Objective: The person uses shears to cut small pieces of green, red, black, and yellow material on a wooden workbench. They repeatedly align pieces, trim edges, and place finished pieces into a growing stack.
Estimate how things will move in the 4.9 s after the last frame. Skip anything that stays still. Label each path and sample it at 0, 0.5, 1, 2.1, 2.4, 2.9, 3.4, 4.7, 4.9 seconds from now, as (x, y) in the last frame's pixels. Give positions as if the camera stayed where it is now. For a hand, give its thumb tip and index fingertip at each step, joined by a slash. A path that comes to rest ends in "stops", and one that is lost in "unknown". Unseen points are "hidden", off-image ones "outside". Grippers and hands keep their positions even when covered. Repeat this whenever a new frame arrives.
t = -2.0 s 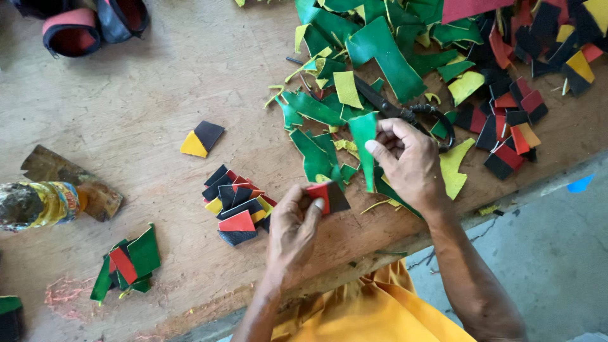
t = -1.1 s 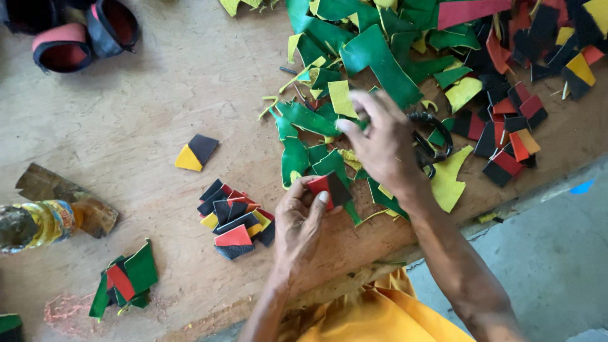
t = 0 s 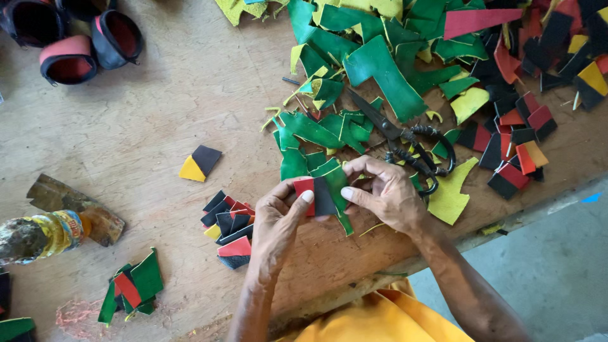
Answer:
left hand: (310, 192)/(316, 182) (294, 186)/(315, 185) (282, 188)/(309, 186) (310, 203)/(309, 184) (312, 201)/(311, 183) (309, 197)/(310, 182) (322, 196)/(314, 182) stops
right hand: (345, 193)/(340, 176) (344, 198)/(339, 173) (344, 195)/(338, 177) (339, 198)/(330, 161) (339, 198)/(330, 159) (338, 197)/(331, 158) (336, 200)/(329, 160) (342, 189)/(337, 159) (342, 188)/(340, 157)

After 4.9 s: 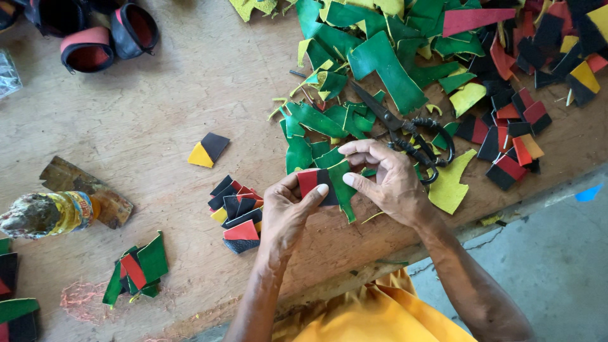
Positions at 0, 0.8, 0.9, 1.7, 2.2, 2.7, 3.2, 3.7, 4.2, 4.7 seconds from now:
red and black rectangular piece: (315, 187) (312, 180) (312, 181) (313, 180) (296, 192) (223, 219) (201, 233) (156, 272) (143, 275) (138, 271)
small green four-sided piece with yellow back: (340, 181) (337, 174) (337, 174) (338, 173) (327, 186) (249, 205) (219, 215) (197, 272) (166, 260) (166, 260)
left hand: (325, 186)/(324, 175) (324, 178)/(319, 166) (324, 178)/(319, 166) (328, 174)/(323, 163) (311, 190)/(304, 176) (228, 217)/(217, 205) (194, 235)/(185, 220) (147, 289)/(126, 269) (144, 278)/(108, 267) (246, 244)/(219, 229)
right hand: (345, 180)/(343, 149) (364, 175)/(356, 164) (366, 174)/(356, 163) (375, 172)/(358, 166) (342, 206)/(335, 181) (267, 189)/(251, 197) (222, 230)/(212, 219) (190, 268)/(184, 263) (151, 234)/(119, 233) (265, 234)/(238, 219)

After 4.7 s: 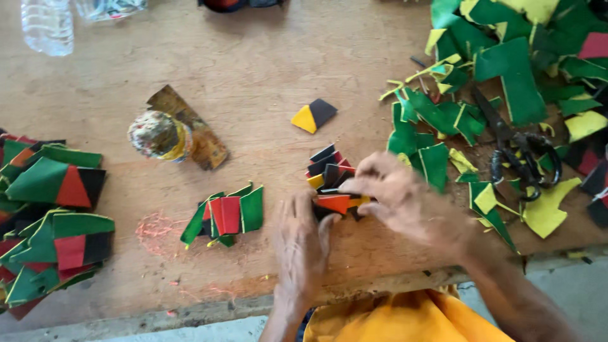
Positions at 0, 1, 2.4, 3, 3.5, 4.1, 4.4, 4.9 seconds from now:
orange-red and black angular piece: (332, 205) (386, 187) (418, 172) (424, 177) (437, 171) (482, 163) (497, 152) (502, 129)
black shears: (508, 140) (508, 140) (508, 140) (508, 140) (508, 140) (496, 153) (495, 165) (484, 200)
left hand: (333, 216)/(315, 194) (372, 188)/(373, 175) (408, 191)/(401, 164) (414, 187)/(410, 169) (436, 180)/(436, 159) (488, 173)/(483, 155) (496, 165)/(487, 133) (500, 145)/(500, 127)
right hand: (361, 211)/(344, 188) (403, 193)/(400, 179) (447, 178)/(439, 167) (473, 174)/(439, 174) (482, 204)/(482, 190) (512, 189)/(535, 170) (508, 192)/(527, 186) (479, 232)/(484, 220)

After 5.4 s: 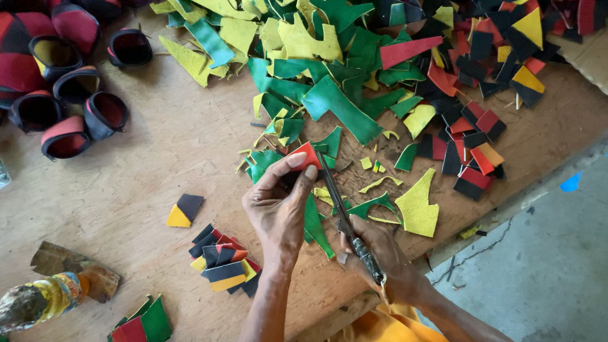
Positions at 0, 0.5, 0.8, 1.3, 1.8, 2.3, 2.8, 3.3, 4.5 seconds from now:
orange-red and black angular piece: (305, 160) (305, 160) (305, 159) (304, 161) (307, 169) (308, 170) (289, 184) (240, 194) (278, 194)
black shears: (345, 220) (344, 221) (344, 220) (343, 220) (344, 225) (344, 224) (385, 171) (379, 171) (379, 171)
left hand: (311, 170)/(302, 158) (312, 169)/(303, 156) (312, 169)/(302, 156) (311, 172)/(303, 157) (314, 180)/(308, 161) (315, 182)/(309, 162) (287, 189)/(278, 169) (237, 204)/(215, 185) (275, 204)/(263, 181)
right hand: (343, 252)/(345, 243) (342, 252)/(350, 242) (339, 250)/(348, 242) (335, 246)/(341, 240) (333, 248)/(345, 243) (336, 238)/(347, 240) (385, 195)/(401, 180) (334, 209)/(335, 185) (348, 138)/(337, 127)

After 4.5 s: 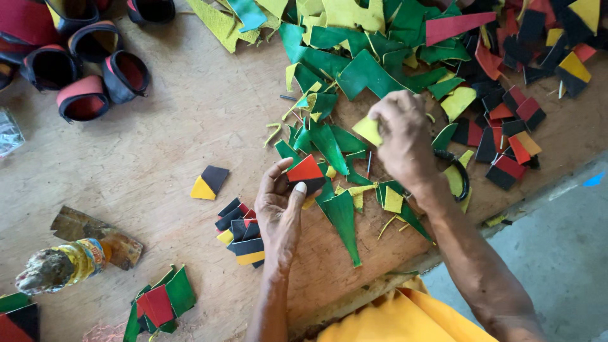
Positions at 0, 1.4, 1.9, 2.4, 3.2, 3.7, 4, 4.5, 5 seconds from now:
orange-red and black angular piece: (306, 174) (300, 184) stops
pointed green piece with yellow back: (369, 130) (327, 178) stops
left hand: (303, 184)/(291, 159) (315, 187)/(294, 166) (313, 186)/(297, 167) (312, 183)/(294, 165) (313, 180)/(297, 166) (312, 180)/(298, 166) (315, 181)/(300, 167) (277, 171)/(304, 165) (259, 171)/(303, 163)
right hand: (381, 121)/(372, 109) (339, 174)/(327, 166) (336, 188)/(325, 161) (355, 147)/(336, 146) (362, 150)/(336, 154) (354, 169)/(343, 149) (335, 193)/(325, 165) (335, 193)/(323, 163) (334, 189)/(322, 160)

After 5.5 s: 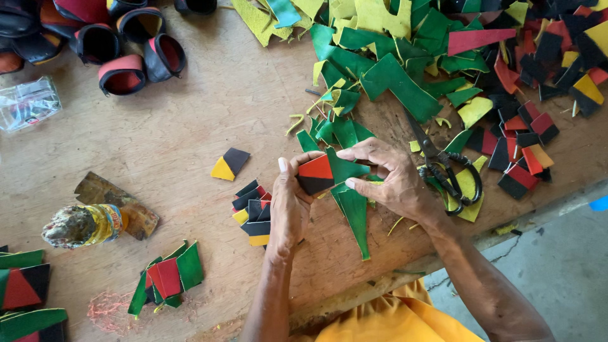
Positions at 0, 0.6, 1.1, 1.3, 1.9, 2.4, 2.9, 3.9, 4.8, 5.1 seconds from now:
orange-red and black angular piece: (315, 174) (309, 176) (311, 179) (315, 178) (320, 191) (219, 239) (110, 245) (199, 223) (301, 202) (310, 197)
pointed green piece with yellow back: (344, 167) (340, 170) (342, 175) (346, 174) (347, 178) (251, 235) (136, 240) (228, 230) (332, 193) (340, 184)
crusty glue bottle with yellow label: (84, 225) (84, 225) (84, 225) (84, 225) (84, 225) (84, 225) (73, 241) (49, 240) stops
stained rectangular metal plate: (118, 204) (118, 204) (118, 204) (118, 204) (118, 204) (118, 204) (118, 204) (212, 198) (303, 178) (309, 177)
left hand: (278, 159)/(322, 157) (330, 179)/(317, 161) (333, 183)/(320, 164) (336, 182)/(324, 162) (340, 199)/(325, 165) (134, 242)/(4, 281) (55, 255)/outside (182, 230)/(178, 211) (325, 208)/(307, 187) (317, 193)/(317, 183)
right hand: (350, 185)/(340, 154) (353, 195)/(350, 152) (357, 195)/(353, 160) (359, 192)/(355, 160) (333, 187)/(330, 158) (230, 227)/(220, 205) (113, 238)/(101, 212) (207, 218)/(200, 188) (324, 194)/(334, 154) (345, 194)/(342, 176)

